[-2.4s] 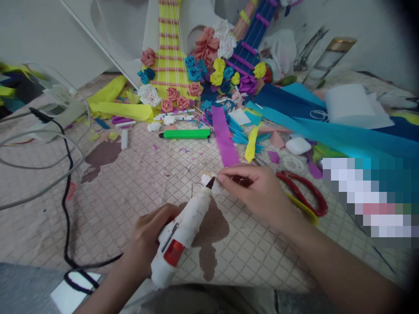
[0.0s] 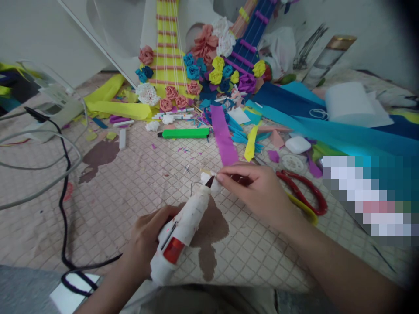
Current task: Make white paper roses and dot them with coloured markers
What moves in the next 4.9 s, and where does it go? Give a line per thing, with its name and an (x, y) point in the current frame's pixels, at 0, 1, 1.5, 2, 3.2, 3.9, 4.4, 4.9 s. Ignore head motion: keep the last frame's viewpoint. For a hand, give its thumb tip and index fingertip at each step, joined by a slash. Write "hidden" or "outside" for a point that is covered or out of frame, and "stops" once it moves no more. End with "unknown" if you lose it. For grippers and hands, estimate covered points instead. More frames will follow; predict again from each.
white hot glue gun: (182, 230) (182, 227) (158, 217) (88, 154) stops
white paper rose: (209, 181) (211, 168) (212, 180) (212, 181) (210, 185) (208, 184) stops
thin wooden skewer: (237, 178) (237, 178) (234, 178) (236, 178) (230, 180) (216, 177) stops
left hand: (180, 227)/(182, 221) (180, 228)/(184, 217) (166, 219)/(164, 218) (98, 162)/(96, 177) (219, 195)/(212, 188) (216, 190)/(213, 185) (214, 188)/(211, 182) (212, 186)/(213, 181)

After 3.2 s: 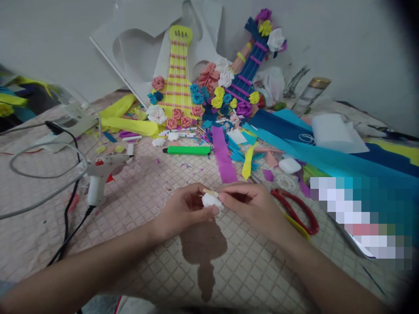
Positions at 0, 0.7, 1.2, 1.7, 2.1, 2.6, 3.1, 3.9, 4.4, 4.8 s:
white paper rose: (211, 201) (210, 200) (207, 198) (207, 199) (209, 200) (210, 201) (209, 199) (205, 192) stops
thin wooden skewer: (229, 197) (217, 194) (215, 193) (215, 195) (215, 195) (216, 195) (215, 194) (218, 191) stops
left hand: (219, 211)/(213, 204) (217, 206)/(214, 202) (215, 205)/(212, 199) (213, 202)/(214, 197) (212, 205)/(208, 196) (213, 204)/(208, 192) (213, 202)/(212, 193) (208, 198)/(207, 186) (207, 195)/(206, 189) (206, 194)/(205, 191)
right hand: (219, 195)/(214, 200) (220, 196)/(214, 197) (222, 196)/(214, 196) (221, 196)/(214, 197) (221, 197)/(215, 198) (220, 196)/(215, 197) (221, 196)/(214, 197) (225, 193)/(219, 191) stops

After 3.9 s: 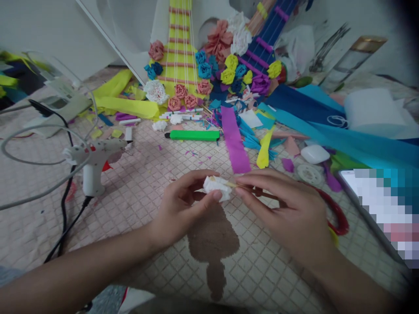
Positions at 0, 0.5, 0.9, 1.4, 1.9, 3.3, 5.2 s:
white paper rose: (217, 187) (214, 186) (213, 187) (212, 187) (211, 189) (213, 179) (167, 169)
thin wooden skewer: (234, 186) (234, 185) (232, 186) (231, 187) (230, 188) (231, 178) (253, 202)
left hand: (221, 193)/(218, 179) (220, 190)/(217, 182) (218, 189)/(216, 185) (217, 189)/(215, 185) (217, 187)/(214, 186) (218, 193)/(211, 171) (139, 133)/(137, 155)

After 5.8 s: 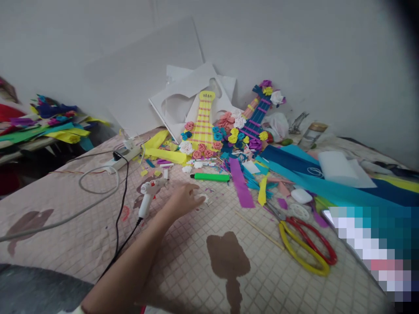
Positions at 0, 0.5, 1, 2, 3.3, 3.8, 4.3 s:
white paper rose: (204, 199) (218, 199) (217, 196) (328, 137) (261, 183) (269, 181) (271, 180)
yellow paper guitar with roses: (203, 129) (203, 129) (203, 129) (203, 129) (200, 135) (206, 134) (211, 134)
left hand: (202, 197)/(201, 192) (213, 205)/(215, 194) (213, 204)/(213, 185) (195, 195)/(192, 192) (192, 119)/(189, 117) unknown

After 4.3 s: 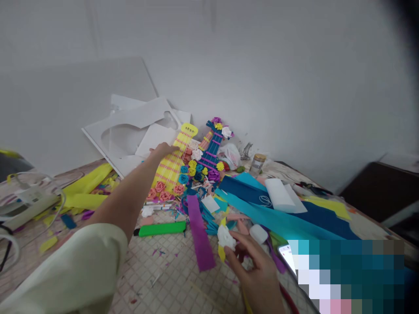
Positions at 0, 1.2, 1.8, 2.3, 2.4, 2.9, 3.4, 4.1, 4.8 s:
white paper rose: (226, 237) (241, 232) (186, 273) (165, 281) (166, 280) (162, 285) stops
yellow paper guitar with roses: (170, 167) hidden hidden hidden hidden hidden hidden hidden outside
white paper rose: (147, 211) (147, 211) (147, 211) (147, 211) (147, 211) (147, 211) (147, 211) (148, 213) (166, 241)
left hand: (174, 148)/(171, 147) outside outside outside/(142, 311) outside/(142, 313) outside outside outside outside
right hand: (229, 249)/(230, 237) (242, 245)/(244, 224) (190, 290)/(191, 264) (169, 284)/(168, 273) (169, 285)/(169, 272) (167, 290)/(165, 275) (169, 290)/(167, 273) (142, 217)/(144, 209) (158, 258)/(156, 240)

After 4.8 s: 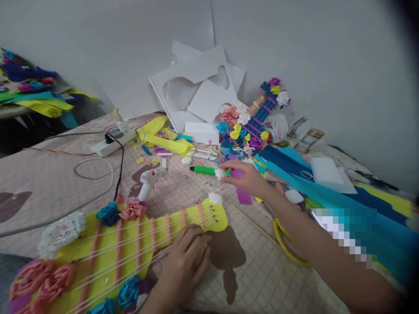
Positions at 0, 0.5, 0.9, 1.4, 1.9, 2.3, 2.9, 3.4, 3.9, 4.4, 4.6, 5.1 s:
white paper rose: (220, 174) (225, 211) (223, 211) (222, 211) (222, 210) (222, 210) (222, 210) (222, 210) (222, 210) (222, 210) (222, 210) hidden
white paper rose: (187, 160) (187, 160) (187, 160) (187, 160) (187, 160) (186, 160) (231, 214) (223, 226) stops
left hand: (204, 248)/(213, 242) (205, 248)/(213, 243) (204, 251)/(213, 246) (205, 249)/(214, 246) (206, 251)/(215, 248) (204, 248)/(213, 245) (205, 248)/(214, 246) (205, 249)/(214, 245) (204, 247)/(214, 245) (205, 248)/(215, 246) (206, 250)/(217, 248) (189, 258)/(193, 230)
right hand: (219, 178)/(217, 168) (225, 218)/(219, 206) (224, 217)/(218, 205) (227, 215)/(222, 204) (195, 166)/(195, 161) (184, 161)/(184, 156) (231, 220)/(230, 208) (226, 234)/(224, 219) (229, 235)/(228, 220) (228, 236)/(229, 217) (226, 238)/(228, 214) (216, 242)/(208, 206)

